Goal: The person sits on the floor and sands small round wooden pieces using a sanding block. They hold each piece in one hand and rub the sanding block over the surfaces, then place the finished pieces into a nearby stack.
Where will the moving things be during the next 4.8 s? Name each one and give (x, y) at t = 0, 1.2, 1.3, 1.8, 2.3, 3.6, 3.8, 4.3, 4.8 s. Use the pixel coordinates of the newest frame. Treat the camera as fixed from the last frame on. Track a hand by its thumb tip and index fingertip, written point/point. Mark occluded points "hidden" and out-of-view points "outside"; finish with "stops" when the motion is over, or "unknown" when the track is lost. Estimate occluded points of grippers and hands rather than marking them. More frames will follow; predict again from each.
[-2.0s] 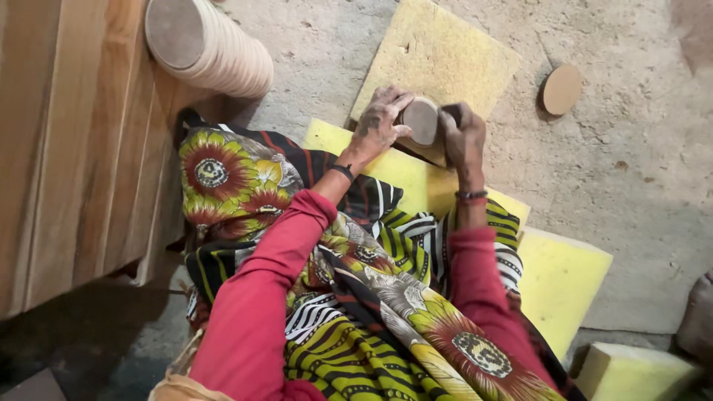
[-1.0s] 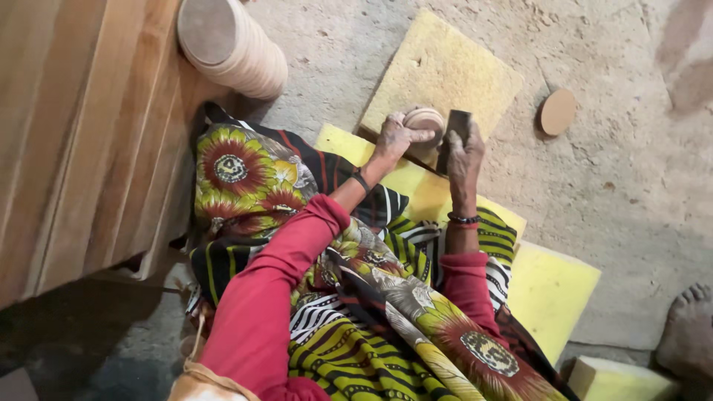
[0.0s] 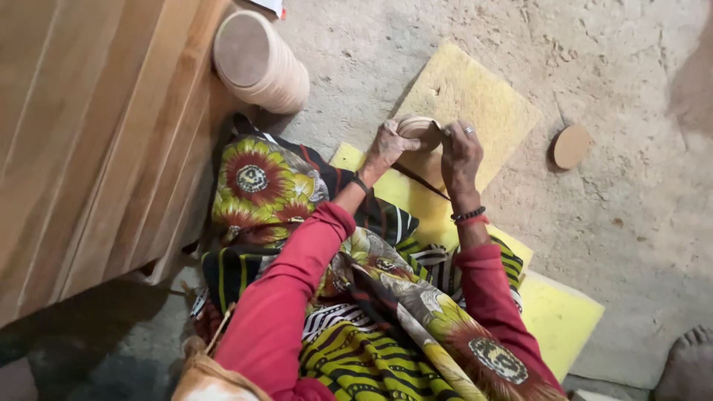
small stack of round wooden discs: (419, 134) (416, 134) (417, 130) (417, 134) (435, 132) (420, 135) (416, 128) (414, 130) (420, 133)
dark folded sandpaper block: (443, 130) (428, 131) (434, 129) (422, 130) (458, 131) (428, 124) (441, 131) (416, 123) (438, 135)
left hand: (422, 143)/(422, 125) (422, 134)/(420, 118) (423, 135)/(424, 117) (427, 138)/(429, 125) (450, 141)/(449, 126) (432, 140)/(436, 130) (430, 135)/(428, 121) (423, 125)/(428, 114) (427, 140)/(430, 125)
right hand: (445, 131)/(445, 130) (434, 133)/(434, 132) (441, 131)/(441, 132) (433, 134)/(429, 130) (456, 130)/(453, 132) (443, 134)/(439, 130) (442, 135)/(443, 133) (427, 130)/(426, 130) (440, 135)/(439, 134)

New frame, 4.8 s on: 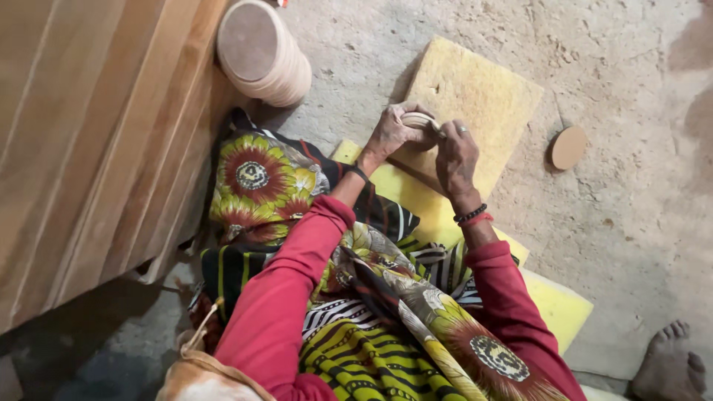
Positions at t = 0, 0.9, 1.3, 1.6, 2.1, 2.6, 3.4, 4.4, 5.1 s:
small stack of round wooden discs: (419, 129) (416, 138) (421, 132) (428, 130) (424, 129) (418, 135) (417, 104) (420, 107) (410, 105)
dark folded sandpaper block: (438, 131) (419, 132) (444, 132) (436, 127) (448, 134) (422, 125) (452, 147) (447, 141) (451, 147)
left hand: (426, 136)/(430, 121) (425, 135)/(431, 126) (429, 137)/(430, 121) (437, 139)/(439, 121) (439, 135)/(436, 118) (424, 128)/(426, 120) (404, 83)/(404, 70) (429, 97)/(421, 76) (416, 91)/(408, 70)
right hand: (440, 131)/(439, 130) (432, 139)/(431, 133) (447, 134)/(447, 134) (444, 127)/(446, 129) (446, 130)/(442, 131) (433, 130)/(434, 129) (461, 129)/(460, 124) (448, 123)/(451, 120) (448, 131)/(449, 128)

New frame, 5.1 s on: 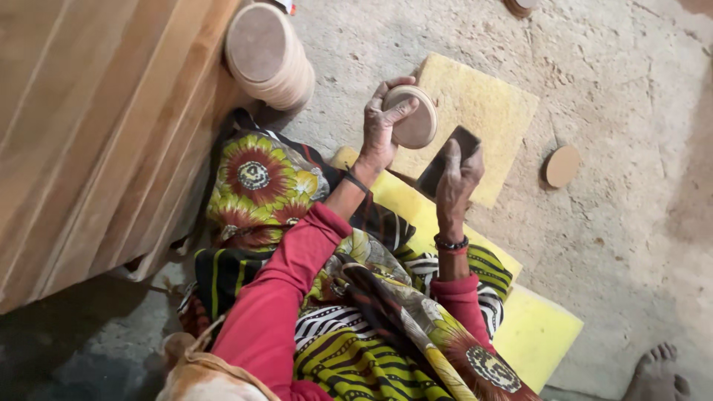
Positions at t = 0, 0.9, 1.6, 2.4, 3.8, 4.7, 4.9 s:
small stack of round wooden discs: (410, 117) (422, 138) (411, 130) (432, 130) (399, 97) (418, 114) (418, 122)
dark folded sandpaper block: (448, 160) (448, 130) (434, 155) (447, 165) (421, 179) (447, 142) (456, 133)
left hand: (416, 103)/(409, 83) (436, 144)/(444, 121) (425, 128)/(426, 104) (428, 124)/(413, 104) (384, 92)/(378, 78) (412, 103)/(415, 96) (423, 104)/(433, 93)
right hand: (446, 144)/(446, 142) (444, 126)/(450, 134) (436, 140)/(436, 145) (450, 145)/(451, 145) (422, 158)/(419, 165) (438, 127)/(448, 118) (447, 123)/(449, 104)

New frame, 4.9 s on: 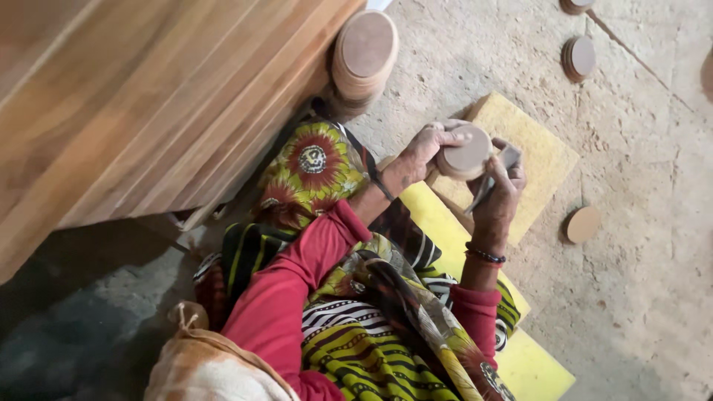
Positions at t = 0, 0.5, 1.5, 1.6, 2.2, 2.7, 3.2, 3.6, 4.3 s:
small stack of round wooden discs: (463, 151) (405, 73) (362, 42) stops
dark folded sandpaper block: (495, 170) (457, 78) (608, 231) (602, 239) (570, 236) (506, 202) (514, 187) (473, 159) (465, 155)
small stack of round wooden discs: (583, 225) (583, 225) (583, 225) (583, 225) (581, 203) (467, 147) (479, 159) (471, 158) (480, 156)
left hand: (467, 137)/(477, 130) (445, 136)/(460, 132) (441, 156)/(445, 158) (441, 159)/(444, 161) (469, 176)/(471, 176) (455, 173)/(452, 167) (465, 166)/(466, 163) (466, 164)/(455, 163) (467, 159)/(461, 161)
right hand: (490, 159)/(494, 143) (436, 73)/(446, 50) (594, 219)/(609, 217) (590, 226)/(609, 226) (586, 214)/(589, 202) (501, 188)/(499, 177) (512, 185)/(513, 176) (469, 172)/(479, 159) (463, 166)/(464, 159)

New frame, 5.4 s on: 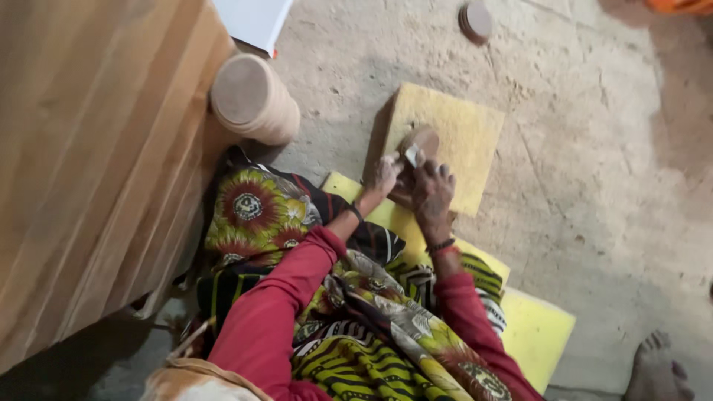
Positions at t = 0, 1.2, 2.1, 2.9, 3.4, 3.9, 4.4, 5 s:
dark folded sandpaper block: (414, 156) (421, 135) (405, 155) (414, 128) (416, 129) (416, 128) (422, 127) (416, 129)
small stack of round wooden discs: (419, 147) (412, 150) (411, 148) (404, 143) stops
left hand: (409, 154)/(404, 150) (409, 156)/(408, 163) (400, 157)/(398, 167) (396, 157)/(400, 169) (397, 157)/(402, 169) (396, 159)/(400, 169) (399, 157)/(404, 167) (398, 157)/(400, 164)
right hand: (417, 173)/(416, 160) (421, 151)/(424, 134) (400, 173)/(404, 154) (413, 148)/(415, 139) (415, 148)/(415, 138) (414, 146)/(415, 138) (420, 141)/(422, 133) (407, 150)/(414, 133)

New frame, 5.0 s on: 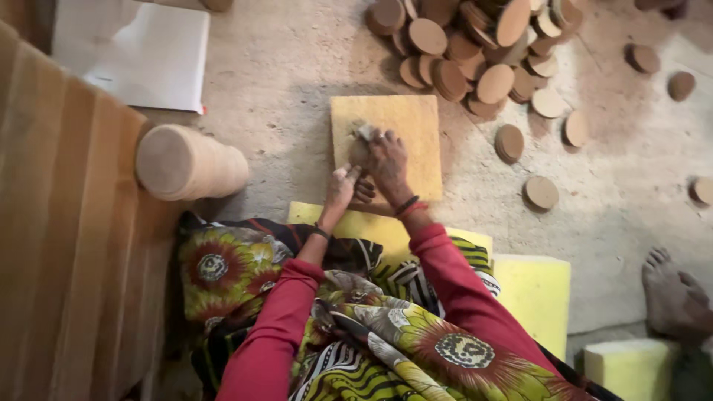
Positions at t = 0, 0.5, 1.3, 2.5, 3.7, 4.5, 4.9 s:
dark folded sandpaper block: (367, 134) (364, 129) (367, 154) (379, 141) (375, 126) (372, 151) (356, 157)
small stack of round wooden discs: (361, 149) (358, 152) (370, 150) (373, 150) (371, 149) (376, 148) (379, 147)
right hand: (365, 155)/(366, 138) (364, 149)/(366, 143) (365, 178)/(368, 164) (377, 158)/(380, 150) (378, 142)/(375, 137) (371, 174)/(375, 161) (363, 174)/(361, 164)

